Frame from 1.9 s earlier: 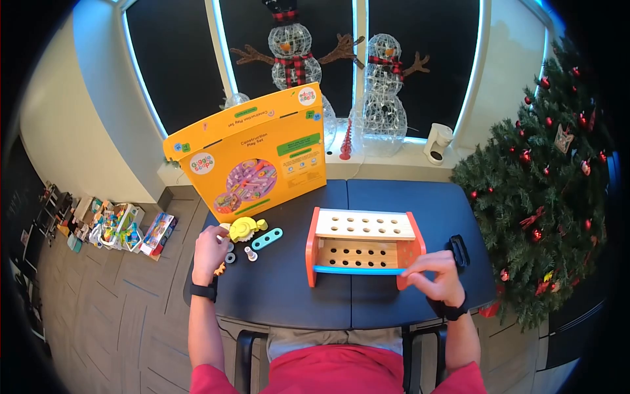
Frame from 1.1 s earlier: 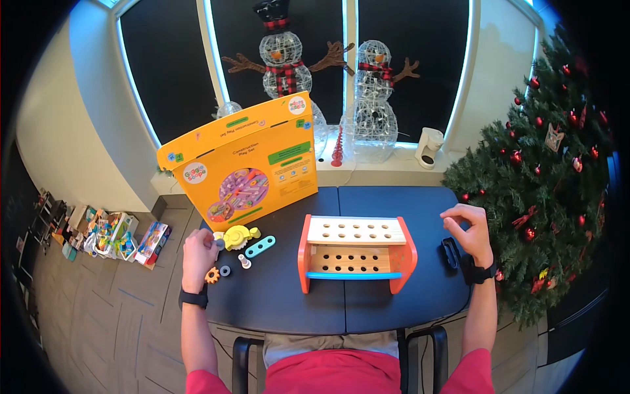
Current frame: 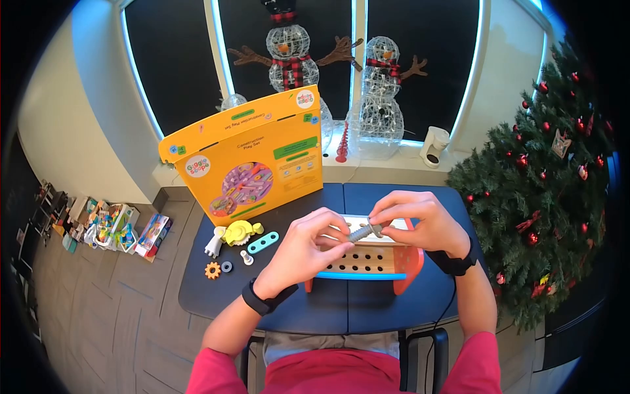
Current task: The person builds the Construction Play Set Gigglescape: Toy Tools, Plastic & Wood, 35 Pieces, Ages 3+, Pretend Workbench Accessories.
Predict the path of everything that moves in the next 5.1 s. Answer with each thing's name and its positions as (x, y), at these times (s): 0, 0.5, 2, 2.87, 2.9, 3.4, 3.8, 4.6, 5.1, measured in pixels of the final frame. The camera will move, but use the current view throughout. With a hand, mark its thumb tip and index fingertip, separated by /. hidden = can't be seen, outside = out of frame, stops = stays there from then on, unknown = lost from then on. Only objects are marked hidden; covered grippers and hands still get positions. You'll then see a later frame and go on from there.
gray toy bolt: (365, 231) (385, 214) (377, 225) stops
gray toy nut: (226, 267) (226, 267) (310, 264) hidden hidden hidden hidden hidden hidden
left hand: (347, 243)/(344, 231) (235, 232)/(231, 226) (317, 267)/(313, 259) (370, 245)/(373, 248) (370, 243)/(374, 246) (364, 233)/(370, 231) stops
right hand: (385, 231)/(373, 220) (400, 210)/(391, 202) (386, 222)/(374, 218) stops

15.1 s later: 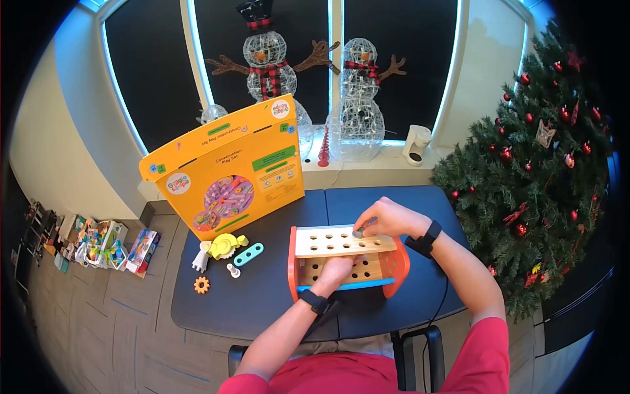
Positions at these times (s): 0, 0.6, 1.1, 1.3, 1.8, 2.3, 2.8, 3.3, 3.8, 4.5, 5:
gray toy bolt: (358, 233) (359, 232) (359, 232) (359, 232) (361, 232) (362, 239) (362, 269) (363, 281) stops
left hand: (357, 247)/(359, 245) (304, 244)/(313, 242) (286, 238)/(295, 243) (290, 238)/(298, 243) (290, 240)/(295, 236) (290, 253)/(291, 229) (292, 281)/(294, 255) (294, 289)/(297, 268) (248, 265)/(245, 250) (244, 263)/(243, 262) (252, 263)/(252, 260)
right hand: (365, 231)/(357, 226) (398, 229)/(399, 231) (398, 230)/(392, 238) (398, 229)/(388, 235) (399, 231)/(392, 236) (400, 243)/(394, 232) (399, 271)/(396, 253) (400, 280)/(400, 263) (437, 240)/(440, 232) (428, 258)/(433, 251) (420, 266)/(423, 261)

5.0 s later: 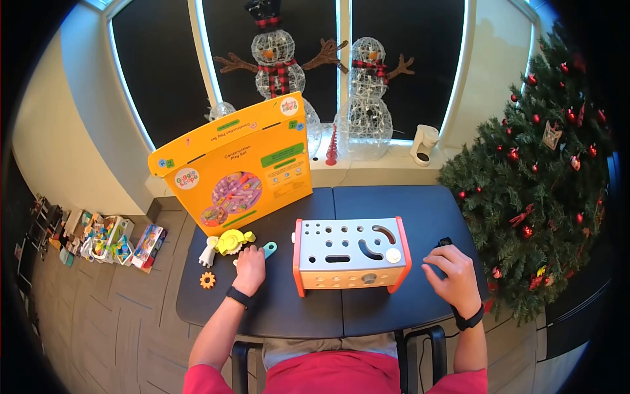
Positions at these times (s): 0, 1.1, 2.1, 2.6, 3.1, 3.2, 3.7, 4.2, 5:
teal three-hole strip: (266, 250) (323, 258) (330, 257) stops
yellow toy circular saw: (230, 242) (230, 242) (230, 242) (230, 242) (230, 242) (230, 242) (230, 242) (230, 242) (225, 213)
left hand: (258, 260)/(259, 256) (309, 268)/(314, 246) (315, 266)/(321, 232) (314, 268)/(319, 235) (231, 232)/(229, 217) (220, 232)/(217, 220) (207, 248)/(198, 238) (212, 253)/(206, 247) (211, 223)/(202, 212)
right hand: (426, 264)/(430, 259) (371, 270)/(368, 254) (358, 266)/(357, 258) (358, 267)/(357, 258) (374, 258)/(374, 250) (379, 256)/(379, 247) (397, 251)/(398, 243) (399, 256)/(401, 246) (396, 259)/(400, 244)

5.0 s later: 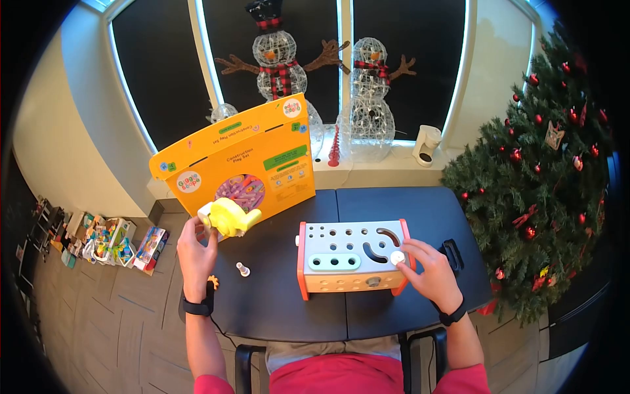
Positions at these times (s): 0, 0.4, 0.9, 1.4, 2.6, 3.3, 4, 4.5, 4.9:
yellow toy circular saw: (228, 218) (270, 215) (313, 219) (315, 224) (314, 233) stops
white toy bolt: (243, 270) (243, 270) (243, 270) (243, 270) (243, 270) (243, 270) (244, 272) (271, 279) (322, 309)
left hand: (214, 227)/(204, 216) (270, 219)/(260, 188) (315, 222)/(306, 194) (316, 230)/(308, 198) (312, 239)/(309, 209) (233, 267)/(227, 251) (240, 269)/(238, 263) (255, 277)/(256, 267) (305, 307)/(313, 294)

